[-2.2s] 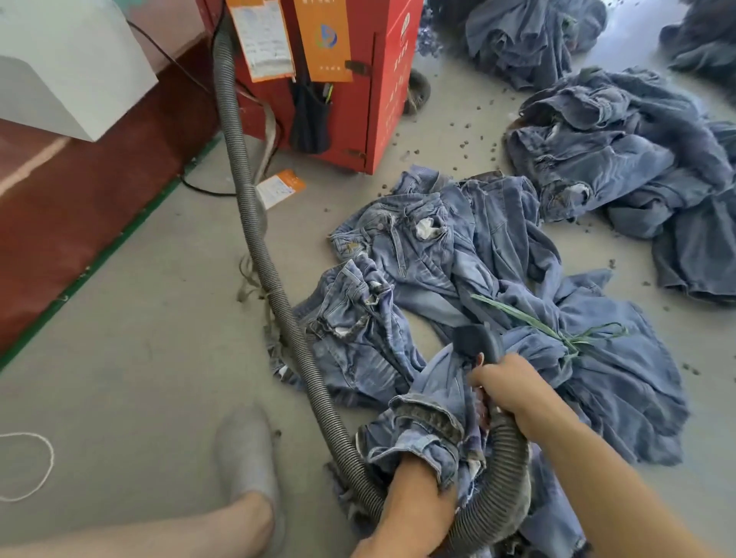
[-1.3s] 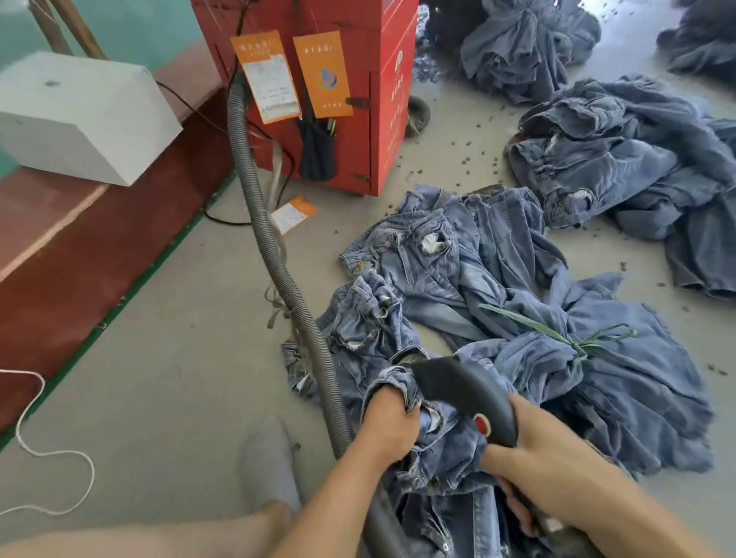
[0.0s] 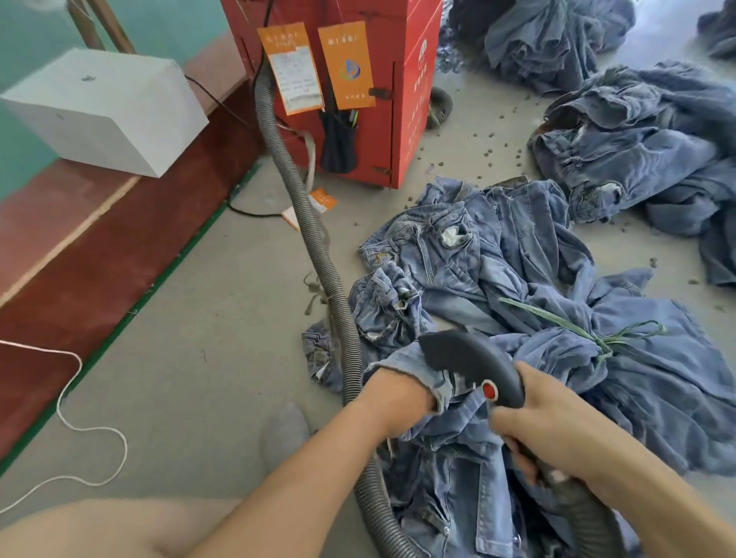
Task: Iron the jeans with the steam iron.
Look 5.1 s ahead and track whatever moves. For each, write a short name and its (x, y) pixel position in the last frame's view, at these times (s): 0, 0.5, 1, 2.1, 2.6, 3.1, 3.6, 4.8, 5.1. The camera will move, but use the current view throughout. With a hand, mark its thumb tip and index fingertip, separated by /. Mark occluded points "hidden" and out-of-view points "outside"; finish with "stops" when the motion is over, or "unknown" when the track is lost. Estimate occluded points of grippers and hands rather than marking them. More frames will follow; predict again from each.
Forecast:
black handheld steam iron with red button and hose: (481, 366) (554, 350) (588, 348) outside (635, 369) (571, 391) (561, 364) (553, 395) (656, 370)
blue cargo jeans: (449, 431) (452, 376) (445, 369) (593, 420) (528, 394) (520, 406) (499, 398) (484, 392) (504, 395)
left hand: (417, 392)/(418, 385) (423, 302)/(448, 287) (421, 337)/(369, 334) (646, 380)/(538, 331) (516, 352)/(506, 341) (496, 309)/(520, 331) (478, 319)/(494, 344) (441, 328)/(460, 351) (427, 328)/(452, 343)
right hand: (498, 425)/(497, 403) (535, 416)/(557, 406) (570, 419)/(585, 399) (674, 464)/(713, 459) (613, 433)/(631, 413) (559, 442)/(582, 432) (546, 418)/(564, 407) (531, 448)/(560, 441) (602, 421)/(631, 407)

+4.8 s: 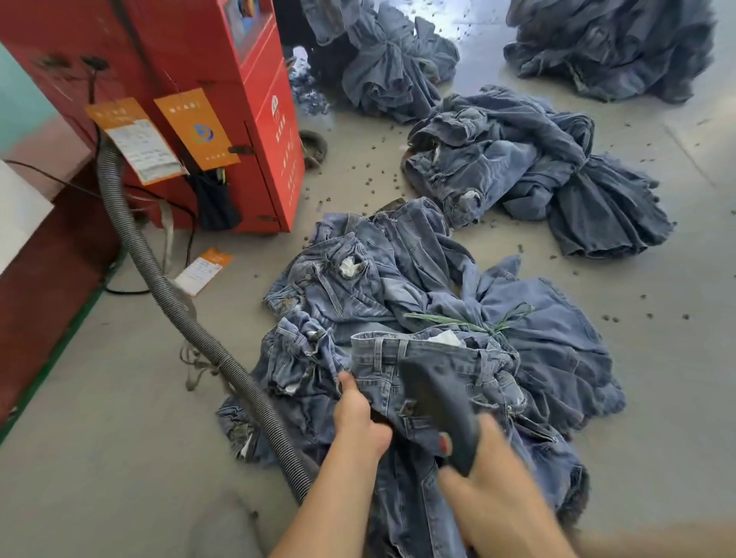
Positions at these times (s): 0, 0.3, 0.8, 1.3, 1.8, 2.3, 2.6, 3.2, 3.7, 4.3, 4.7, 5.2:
black handheld steam iron with red button and hose: (444, 405) (514, 356) (488, 377) (432, 430) (423, 435) (565, 368) (541, 372) (505, 360) (495, 350) (511, 331) (489, 339) (452, 339)
blue cargo jeans: (403, 414) (421, 410) (413, 405) (453, 386) (454, 390) (425, 420) (439, 421) (425, 419) (428, 423) (432, 422) (424, 425) (409, 425)
left hand: (348, 364)/(373, 380) (336, 368)/(365, 374) (341, 360)/(369, 372) (348, 351)/(384, 366) (344, 363)/(379, 373) (321, 369)/(308, 351) (435, 291)/(411, 297) (430, 308)/(430, 315) (425, 317)/(435, 324) (412, 315)/(429, 334) (398, 316)/(417, 334) (398, 321)/(418, 337)
right hand: (437, 464)/(457, 449) (488, 415)/(505, 395) (473, 438)/(484, 423) (422, 484)/(449, 472) (416, 487)/(440, 474) (529, 435)/(554, 421) (517, 436)/(535, 419) (492, 410)/(514, 401) (494, 408)/(502, 389) (506, 383)/(516, 364) (486, 392)/(495, 374) (453, 383)/(461, 371)

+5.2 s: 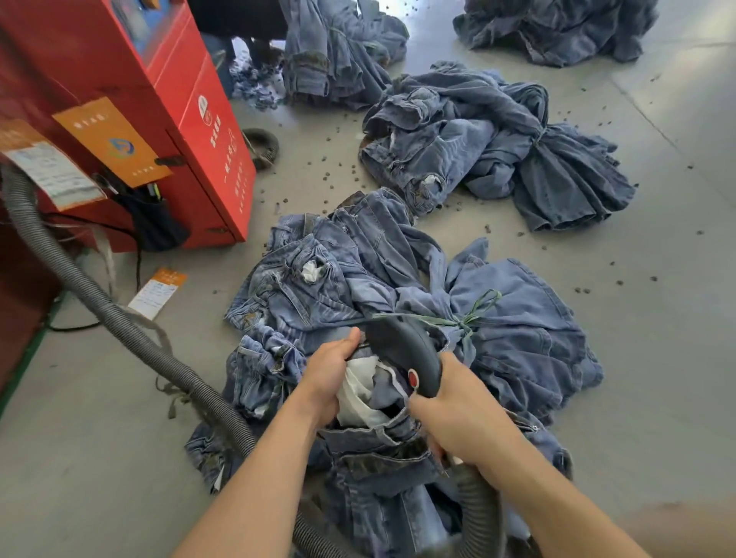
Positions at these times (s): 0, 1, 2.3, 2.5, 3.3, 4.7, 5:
black handheld steam iron with red button and hose: (409, 351) (476, 363) (449, 420) (461, 380) (474, 354) (492, 374) (495, 372)
blue cargo jeans: (379, 443) (410, 444) (397, 466) (404, 440) (410, 423) (421, 430) (426, 429)
left hand: (357, 331)/(382, 345) (399, 357)/(400, 349) (392, 396)/(410, 394) (387, 394)/(398, 381) (381, 375)/(397, 375) (419, 367)/(406, 395) (399, 379)/(409, 361)
right hand: (414, 400)/(422, 385) (475, 427)/(485, 409) (454, 485)/(455, 457) (457, 446)/(462, 423) (464, 412)/(476, 396) (482, 437)/(493, 416) (482, 439)/(500, 420)

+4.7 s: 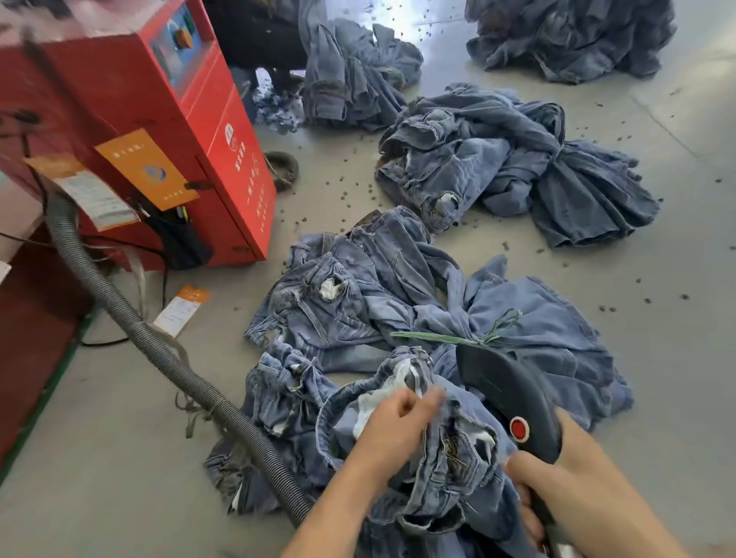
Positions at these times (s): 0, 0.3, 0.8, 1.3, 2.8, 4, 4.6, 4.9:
black handheld steam iron with red button and hose: (515, 397) (519, 395) (470, 425) (523, 373) (489, 372) (316, 408) (346, 406) (364, 404)
blue cargo jeans: (443, 454) (449, 453) (413, 476) (337, 455) (374, 486) (373, 496) stops
blue cargo jeans: (282, 408) (282, 408) (282, 408) (282, 408) (282, 408) (282, 408) (272, 451) (266, 473)
left hand: (440, 389)/(426, 417) (418, 400)/(428, 382) (395, 411)/(387, 396) (209, 393)/(218, 391) (399, 527)/(381, 501) outside unknown
right hand: (507, 464)/(518, 442) (507, 465)/(525, 446) (469, 496)/(483, 474) (500, 446)/(521, 430) (480, 425)/(487, 421) (318, 472)/(323, 453) unknown

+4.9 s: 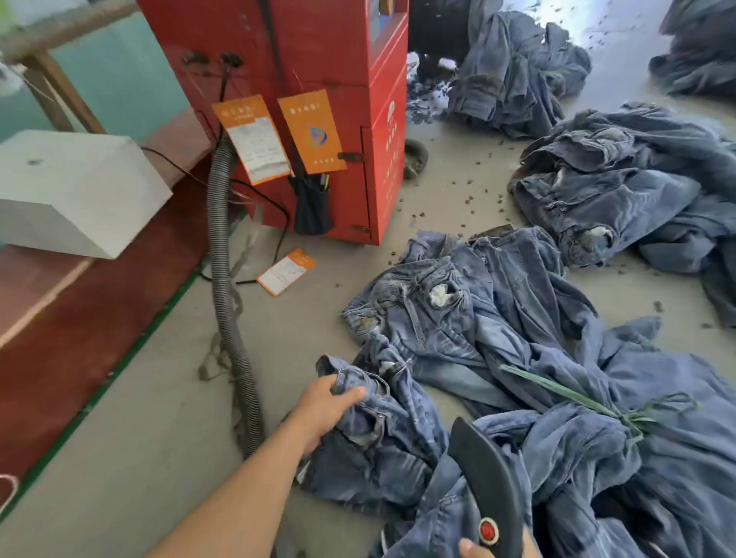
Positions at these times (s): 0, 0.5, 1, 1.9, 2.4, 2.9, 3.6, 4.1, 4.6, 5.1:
black handheld steam iron with red button and hose: (558, 480) (656, 516) (588, 504) outside (568, 520) (589, 469) (542, 504) (574, 524) (572, 541) (598, 521)
blue cargo jeans: (443, 518) (443, 518) (443, 518) (443, 518) (557, 518) (701, 518) stops
blue cargo jeans: (452, 527) outside (358, 504) (293, 481) (377, 458) (466, 483) (449, 463) (412, 511) (424, 507) (426, 474)

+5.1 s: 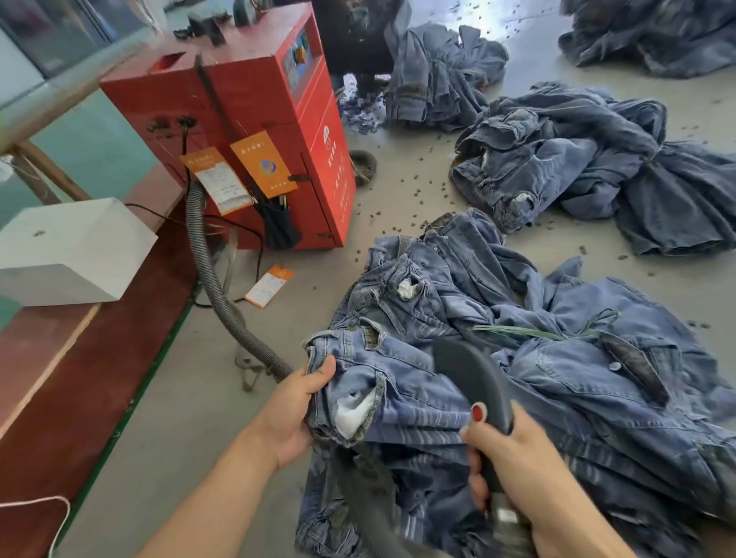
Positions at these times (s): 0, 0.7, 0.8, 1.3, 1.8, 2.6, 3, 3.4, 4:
black handheld steam iron with red button and hose: (477, 382) (486, 402) (484, 403) (458, 380) (435, 379) (435, 350) (448, 359) (453, 364) (480, 403)
blue cargo jeans: (385, 397) (399, 411) (401, 406) (411, 405) (407, 435) (406, 444) (409, 432) (411, 421) (409, 410)
left hand: (337, 361)/(360, 363) (360, 325)/(373, 331) (356, 318)/(381, 321) (360, 314)/(410, 324) (349, 300)/(426, 314) (346, 309)/(426, 312) (347, 309)/(418, 311) (344, 313)/(410, 317) (378, 356)/(394, 338)
right hand: (457, 432)/(473, 426) (468, 465)/(476, 445) (463, 469)/(469, 441) (444, 435)/(460, 424) (439, 430)/(450, 418) (436, 400)/(446, 390) (455, 416)/(459, 404) (455, 421)/(463, 409) (473, 463)/(488, 451)

